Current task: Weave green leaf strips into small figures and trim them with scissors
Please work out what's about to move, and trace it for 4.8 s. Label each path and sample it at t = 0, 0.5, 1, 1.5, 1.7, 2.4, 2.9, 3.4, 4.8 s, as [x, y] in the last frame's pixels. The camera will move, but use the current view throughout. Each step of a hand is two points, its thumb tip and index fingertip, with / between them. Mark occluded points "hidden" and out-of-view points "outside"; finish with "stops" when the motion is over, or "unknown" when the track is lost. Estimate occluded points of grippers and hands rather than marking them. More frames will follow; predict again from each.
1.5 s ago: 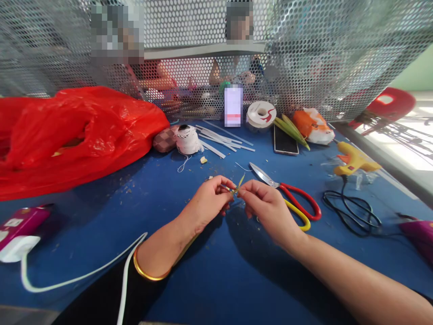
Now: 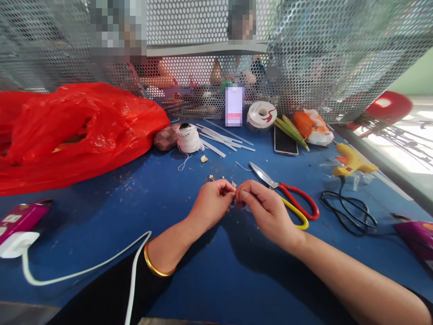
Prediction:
bunch of green leaf strips: [235, 197] [233, 209] [235, 212] [213, 229] [210, 232] [210, 238] [209, 240] [208, 235] [205, 235]
left hand: [239, 194]/[238, 197] [246, 197]/[242, 200] [252, 196]/[247, 200] [247, 192]/[243, 198] [245, 194]/[240, 198] [246, 210]/[248, 212] [250, 214]/[249, 213] [248, 197]/[244, 202] [239, 194]/[238, 193]
right hand: [243, 191]/[242, 205] [245, 186]/[243, 194] [246, 180]/[249, 193] [245, 181]/[244, 190] [242, 187]/[244, 196] [240, 192]/[240, 199] [238, 192]/[240, 197] [247, 183]/[245, 186] [243, 195]/[238, 200]

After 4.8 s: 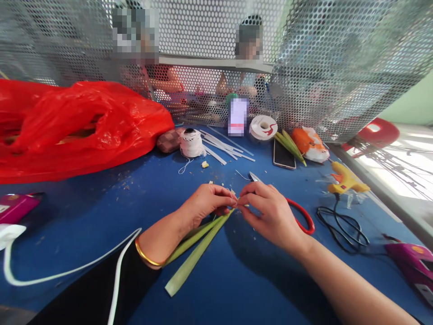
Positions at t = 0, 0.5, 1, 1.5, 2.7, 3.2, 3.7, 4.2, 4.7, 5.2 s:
bunch of green leaf strips: [202, 242] [204, 237] [201, 238] [201, 238] [208, 226] [207, 226] [205, 232] [203, 239] stops
left hand: [239, 202]/[237, 201] [240, 205]/[236, 202] [228, 202]/[237, 205] [232, 200]/[240, 203] [227, 192]/[230, 187] [235, 184]/[234, 191] [237, 186]/[231, 192] [239, 189]/[233, 195] [238, 191]/[234, 198] [238, 200]/[239, 202]
right hand: [243, 203]/[238, 208] [247, 196]/[241, 194] [242, 204]/[237, 200] [239, 203]/[238, 196] [252, 203]/[242, 196] [246, 205]/[239, 207] [241, 197]/[243, 203] [241, 201]/[241, 209] [239, 202]/[239, 209] [243, 199]/[242, 206]

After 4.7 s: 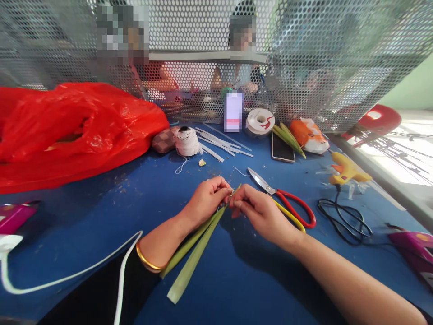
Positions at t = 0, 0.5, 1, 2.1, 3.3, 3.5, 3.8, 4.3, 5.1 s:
bunch of green leaf strips: [200, 239] [201, 241] [202, 242] [204, 234] [230, 208] [228, 212] [229, 210] [231, 207] [208, 234]
short piece of white thread: hidden hidden hidden [234, 202] [234, 202] [237, 201] [235, 201] [239, 191] [238, 197]
left hand: [235, 189]/[231, 196] [236, 198]/[237, 200] [239, 204]/[237, 205] [238, 198]/[230, 197] [228, 196]/[234, 200] [228, 196]/[233, 200] [228, 196]/[233, 200] [227, 197]/[233, 199] [233, 194]/[227, 197]
right hand: [237, 200]/[236, 207] [241, 196]/[240, 204] [242, 198]/[232, 197] [239, 208]/[240, 214] [238, 198]/[232, 191] [247, 192]/[240, 182] [238, 196]/[232, 198] [250, 183]/[244, 183] [244, 188]/[246, 194]

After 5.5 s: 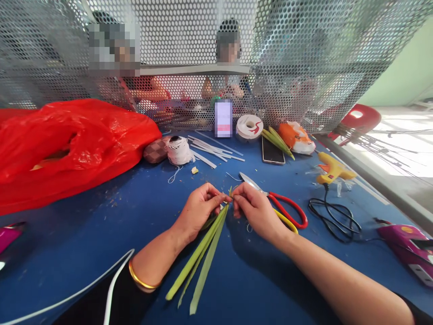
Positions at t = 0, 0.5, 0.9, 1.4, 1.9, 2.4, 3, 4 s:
bunch of green leaf strips: [204, 247] [203, 254] [203, 255] [203, 255] [207, 242] [189, 254] [183, 250] [184, 230]
short piece of white thread: [229, 200] [228, 200] [227, 200] [224, 199] [229, 195] [229, 199] [210, 224] [209, 225]
left hand: [229, 195]/[221, 199] [228, 197]/[222, 200] [227, 199]/[222, 202] [227, 195]/[221, 199] [231, 200]/[229, 201] [229, 197]/[228, 203] [221, 193]/[219, 199] [210, 193]/[211, 184]
right hand: [235, 195]/[235, 200] [235, 199]/[234, 204] [234, 199]/[233, 205] [226, 203]/[226, 209] [235, 191]/[237, 197] [236, 192]/[236, 201] [230, 208]/[231, 215] [279, 207]/[268, 194]

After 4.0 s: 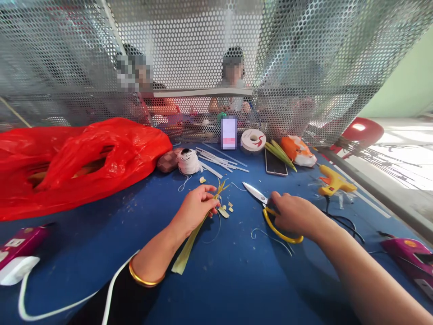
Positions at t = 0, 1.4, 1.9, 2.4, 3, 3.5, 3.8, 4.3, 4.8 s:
bunch of green leaf strips: [194, 235] [180, 206] [207, 199] [220, 188] [219, 192] [219, 194] [219, 193] [217, 193] [215, 196]
scissors with red and yellow handles: [271, 209] [241, 212] [246, 207] [248, 206] [249, 202] [280, 239] [285, 251] [284, 251] [278, 255]
left hand: [218, 201]/[219, 193] [225, 218]/[231, 213] [232, 213]/[233, 217] [238, 214]/[239, 209] [232, 213]/[233, 218] [230, 213]/[232, 216] [230, 213]/[232, 218] [229, 212]/[227, 216] [218, 220]/[220, 225]
right hand: [283, 216]/[272, 203] [233, 222]/[234, 204] [233, 214]/[238, 200] [236, 213]/[239, 200] [240, 206]/[242, 193] [278, 231]/[277, 251] [282, 240]/[278, 269] [279, 237]/[273, 266] [274, 240]/[276, 283]

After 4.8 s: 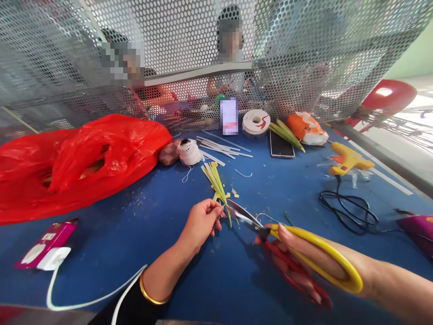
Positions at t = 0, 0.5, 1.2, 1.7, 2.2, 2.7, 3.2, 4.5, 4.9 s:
bunch of green leaf strips: [217, 185] [216, 184] [214, 185] [215, 184] [213, 187] [213, 187] [214, 177] [275, 161] [268, 171]
scissors with red and yellow handles: [279, 241] [260, 233] [256, 222] [257, 222] [283, 206] [274, 203] [289, 226] stops
short piece of white thread: hidden hidden hidden hidden [202, 212] [191, 197] hidden [183, 209] [183, 209]
left hand: [222, 207]/[223, 212] [222, 207]/[223, 212] [221, 207]/[223, 212] [222, 208]/[223, 212] [197, 196]/[198, 199] [217, 203]/[217, 210] [222, 196]/[221, 209] [252, 197]/[253, 186] [237, 192]/[252, 194]
right hand: [275, 226]/[278, 264] [258, 225]/[265, 256] [252, 224]/[261, 252] [253, 227]/[251, 246] [284, 208]/[285, 195] [265, 204]/[267, 204] [232, 197]/[235, 205] [249, 183]/[248, 180] [250, 184]/[250, 197]

